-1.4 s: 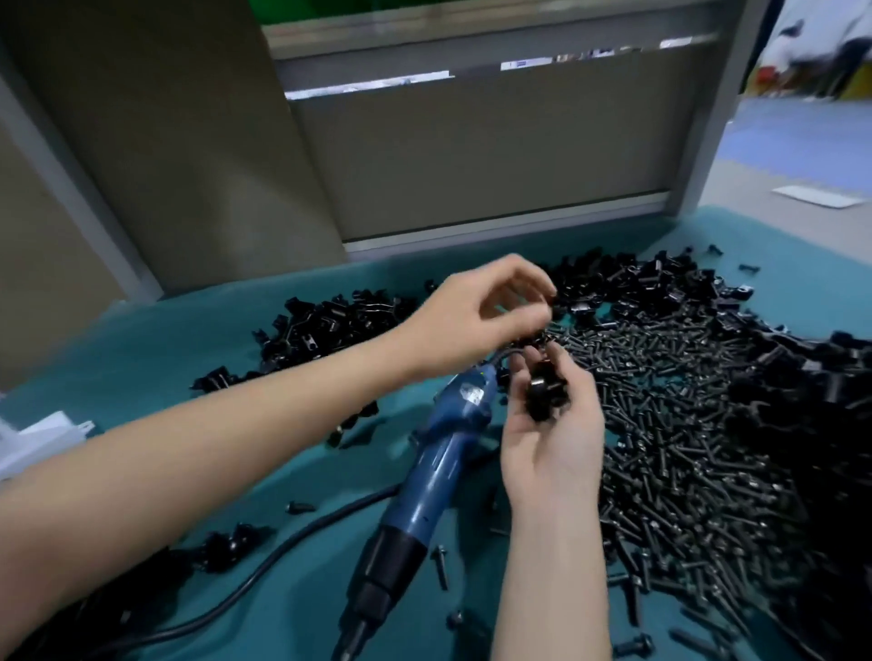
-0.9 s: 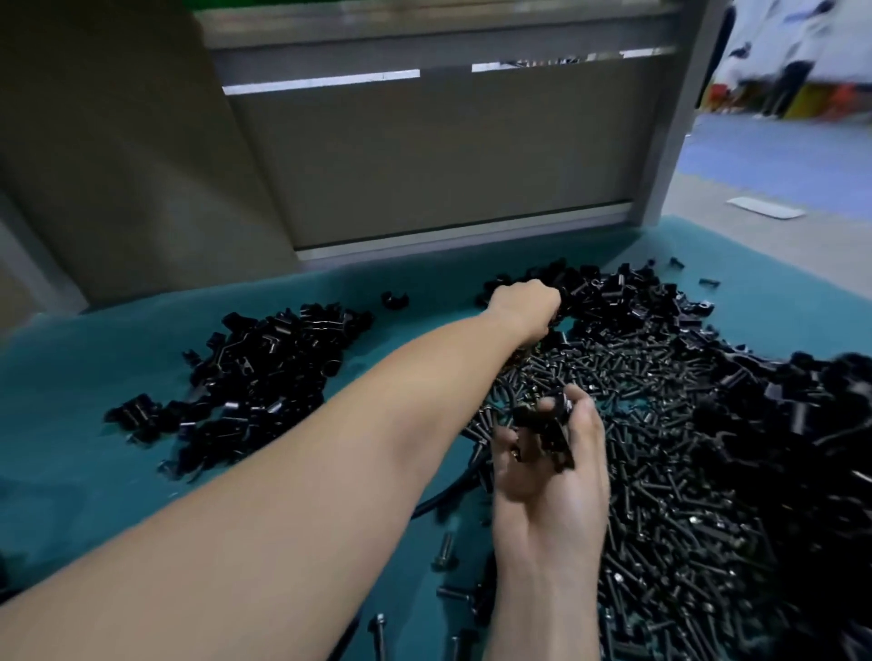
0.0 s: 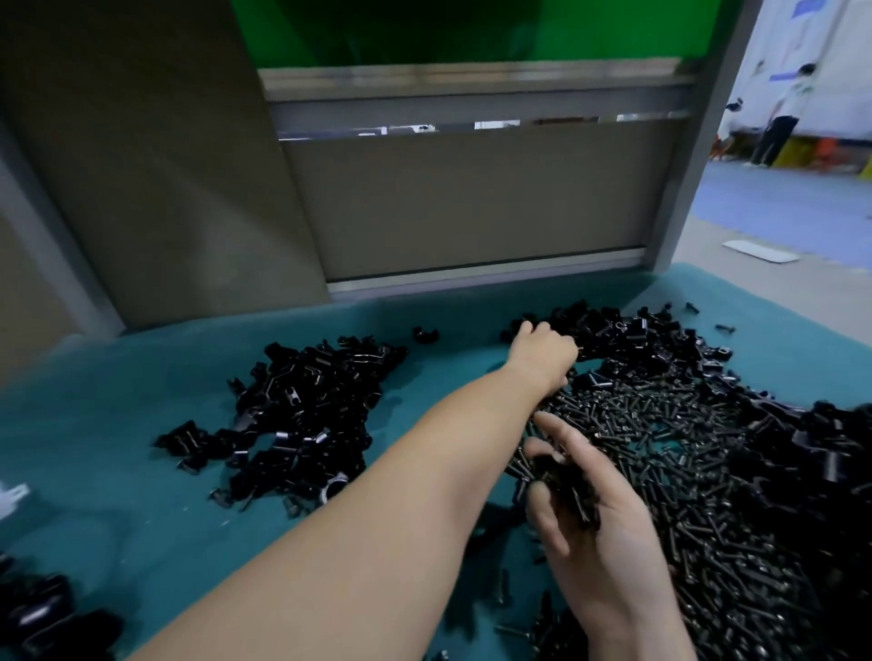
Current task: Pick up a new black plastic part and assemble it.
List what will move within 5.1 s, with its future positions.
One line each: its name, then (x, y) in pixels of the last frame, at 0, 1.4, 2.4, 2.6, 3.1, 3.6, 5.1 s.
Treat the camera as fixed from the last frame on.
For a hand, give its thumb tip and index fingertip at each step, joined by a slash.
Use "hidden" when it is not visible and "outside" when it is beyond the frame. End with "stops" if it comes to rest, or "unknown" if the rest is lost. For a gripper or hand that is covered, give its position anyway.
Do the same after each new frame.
black plastic clamp assembly: (568, 488) outside outside outside outside outside outside
left hand: (556, 367)/(552, 348) outside outside/(225, 633) outside outside outside outside
right hand: (565, 435)/(524, 414) outside outside outside outside outside (731, 634)/(706, 632)

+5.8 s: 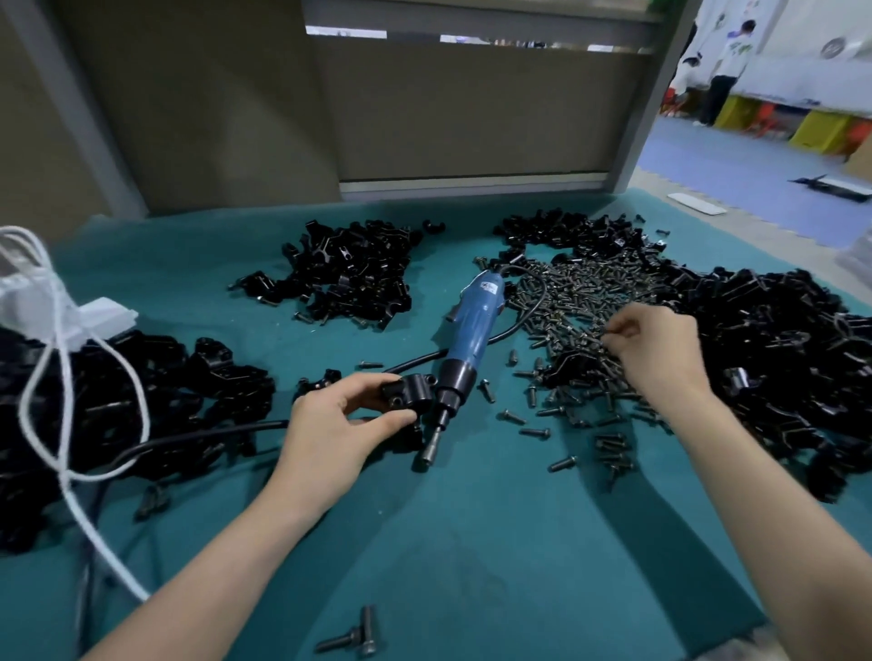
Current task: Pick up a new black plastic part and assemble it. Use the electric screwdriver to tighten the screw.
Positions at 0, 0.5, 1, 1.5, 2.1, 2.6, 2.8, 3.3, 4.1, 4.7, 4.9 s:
black plastic clamp assembly: (409, 395) (385, 396) (370, 398) (388, 394) (398, 388) (401, 388) (404, 391) (398, 390) (353, 376) (361, 387) (362, 384)
dark metal screw: (601, 342) (388, 387) hidden hidden hidden hidden hidden hidden hidden hidden hidden
dark metal screw: hidden hidden hidden hidden hidden (598, 387) (475, 363) (395, 373) hidden hidden hidden
left hand: (411, 418)/(407, 386) (408, 413)/(411, 381) (402, 414)/(411, 384) (402, 415)/(403, 384) (401, 407)/(394, 378) (406, 411)/(399, 379) (405, 414)/(401, 382) (399, 411)/(399, 379) (393, 368)/(387, 334) (403, 380)/(386, 360) (400, 375)/(390, 371)
right hand: (605, 338)/(604, 336) (382, 381)/(391, 384) (370, 380)/(413, 396) (384, 382)/(439, 395) (681, 399)/(656, 394) (602, 382)/(604, 379) (478, 345)/(478, 359) (397, 364)/(419, 369) (374, 344)/(365, 350) (383, 346)/(387, 369) (388, 344)/(397, 380)

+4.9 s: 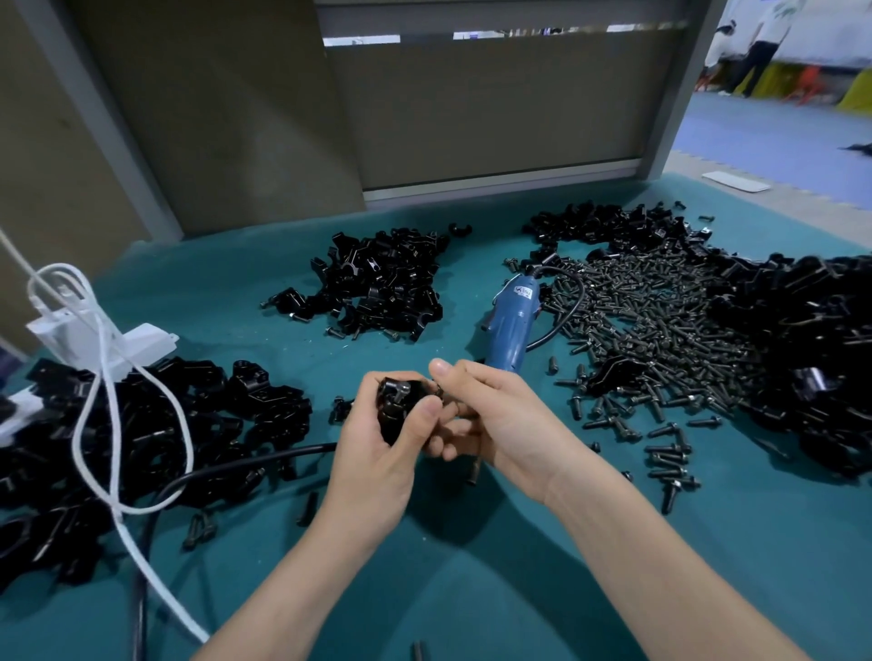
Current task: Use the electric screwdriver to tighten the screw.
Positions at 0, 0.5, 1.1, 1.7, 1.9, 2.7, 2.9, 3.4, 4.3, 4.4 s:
blue electric screwdriver: (504, 352) (501, 360) (564, 283) (557, 256) (542, 249) (527, 245) (524, 249) (517, 250) (519, 249) (529, 244)
left hand: (440, 396)/(429, 390) (408, 390)/(411, 396) (416, 404)/(421, 408) (426, 420)/(416, 423) (428, 420)/(414, 428) (424, 417)/(418, 427) (424, 418)/(418, 427) (423, 418)/(417, 426) (427, 418)/(409, 415) (424, 416)/(410, 416)
right hand: (426, 364)/(436, 399) (477, 338)/(533, 328) (581, 231)/(544, 240) (549, 191)/(542, 206) (524, 196)/(517, 205) (507, 200)/(516, 201) (509, 205)/(514, 199) (499, 210)/(508, 204) (503, 207)/(509, 203) (521, 199)/(523, 194)

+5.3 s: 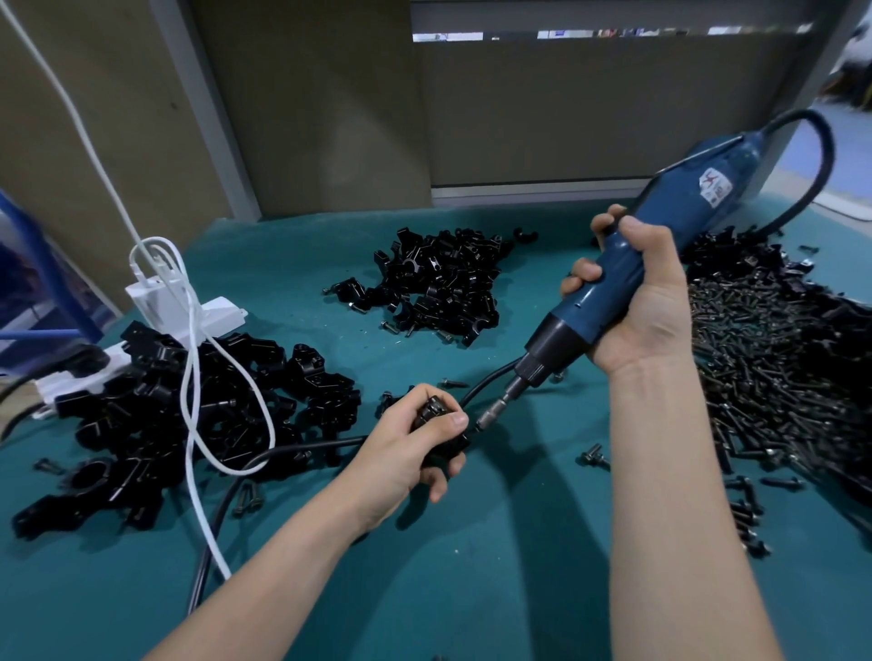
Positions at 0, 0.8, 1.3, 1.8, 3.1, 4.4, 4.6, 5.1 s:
blue electric screwdriver: (627, 270) (628, 308) (641, 305) (669, 281) (621, 258) (641, 292) (654, 288) (673, 257)
black plastic clamp assembly: (440, 429) hidden hidden (447, 422) (434, 418) (454, 483) (456, 472) (435, 417)
right hand: (609, 223)/(613, 217) (667, 233)/(647, 215) (690, 237)/(662, 203) (675, 229)/(684, 225) (597, 214)/(598, 214) (672, 228)/(636, 205) (693, 233)/(661, 213) (673, 195)/(675, 207)

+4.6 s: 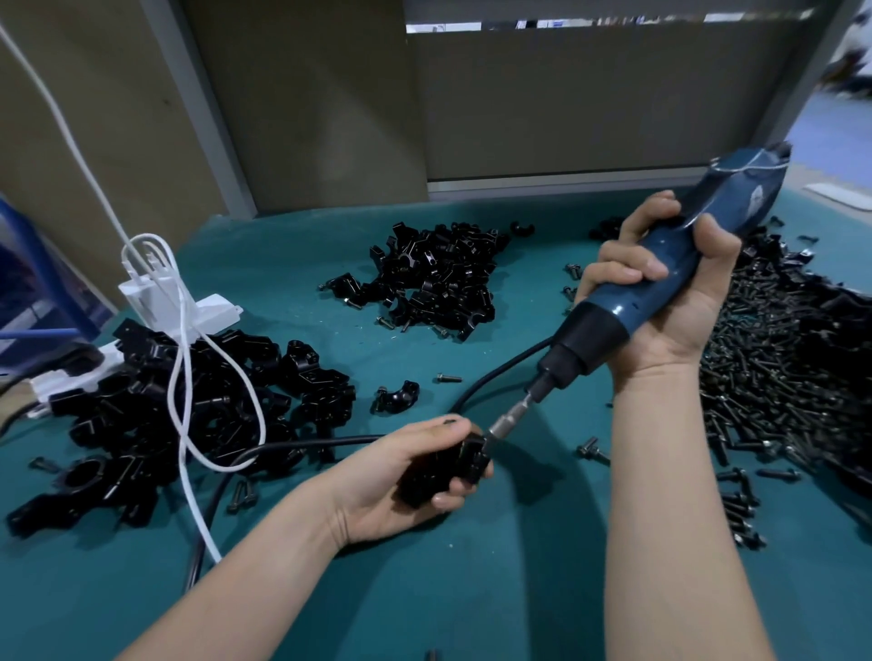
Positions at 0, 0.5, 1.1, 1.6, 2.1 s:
blue electric screwdriver: (647, 279) (666, 247) (613, 225) (601, 241) (591, 236)
black plastic clamp assembly: (450, 466) (428, 412) (418, 411) (410, 407) (403, 401)
left hand: (474, 435)/(479, 444) (471, 420)/(449, 400) (457, 417)/(440, 400) (437, 408)/(421, 401) (436, 407)/(414, 410)
right hand: (685, 222)/(654, 203) (667, 185)/(667, 197) (594, 175)/(600, 178) (577, 198)/(600, 202) (560, 202)/(585, 201)

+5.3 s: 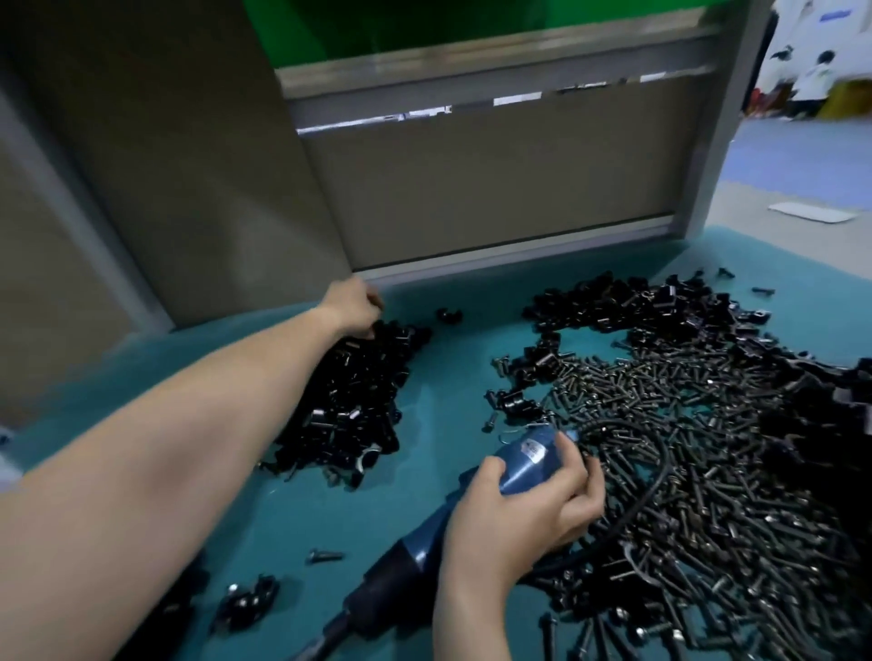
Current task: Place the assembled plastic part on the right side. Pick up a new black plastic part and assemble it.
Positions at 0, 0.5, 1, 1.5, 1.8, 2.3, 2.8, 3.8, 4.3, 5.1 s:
blue electric screwdriver: (443, 534) (446, 526) (473, 498) stops
black plastic clamp assembly: hidden hidden (440, 396) (327, 619) outside outside outside outside outside outside
small black plastic clip: hidden hidden (378, 413) (239, 628) outside outside outside outside outside outside
left hand: (368, 310)/(382, 310) (412, 358)/(407, 346) (410, 422)/(430, 412) (240, 610)/(254, 562) (253, 638)/(283, 591) outside/(249, 591) outside/(248, 624) outside/(264, 647) outside outside
right hand: (508, 468)/(554, 443) (516, 463)/(556, 435) (389, 396)/(413, 367) (280, 652)/(289, 555) outside/(240, 627) outside/(238, 647) outside outside outside outside

